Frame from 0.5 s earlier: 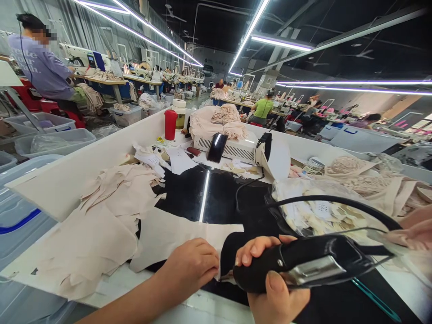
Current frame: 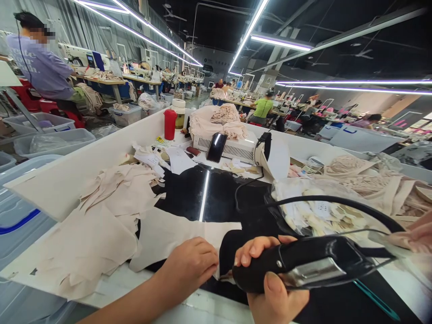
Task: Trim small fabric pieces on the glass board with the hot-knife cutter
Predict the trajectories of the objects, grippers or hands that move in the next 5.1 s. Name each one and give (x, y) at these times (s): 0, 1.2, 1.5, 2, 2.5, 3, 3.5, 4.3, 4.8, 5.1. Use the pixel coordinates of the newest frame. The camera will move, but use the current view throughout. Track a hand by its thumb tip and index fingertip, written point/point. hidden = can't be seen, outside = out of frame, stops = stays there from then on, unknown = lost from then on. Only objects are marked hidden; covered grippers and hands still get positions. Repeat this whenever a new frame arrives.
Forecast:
black hot-knife cutter: (299, 265) (297, 264) (297, 266) (299, 264) (294, 263) (297, 264) (287, 260) (308, 219) (305, 218) (304, 218)
beige fabric piece: (179, 237) (178, 237) (177, 237) (177, 237) (177, 238) (176, 237) (175, 238) (170, 241) stops
left hand: (217, 266)/(218, 269) (214, 270)/(219, 275) (213, 270)/(219, 274) (213, 270)/(219, 274) (213, 270)/(221, 277) (211, 273)/(220, 276) (213, 278)/(220, 278) (230, 257)/(239, 244) (231, 255)/(238, 246) (228, 256)/(238, 248)
right hand: (269, 266)/(281, 237) (271, 262)/(281, 238) (270, 267)/(280, 241) (272, 264)/(282, 240) (269, 264)/(280, 239) (269, 261)/(280, 238) (265, 259)/(276, 238) (285, 213)/(301, 205) (282, 212)/(295, 204) (280, 213)/(294, 204)

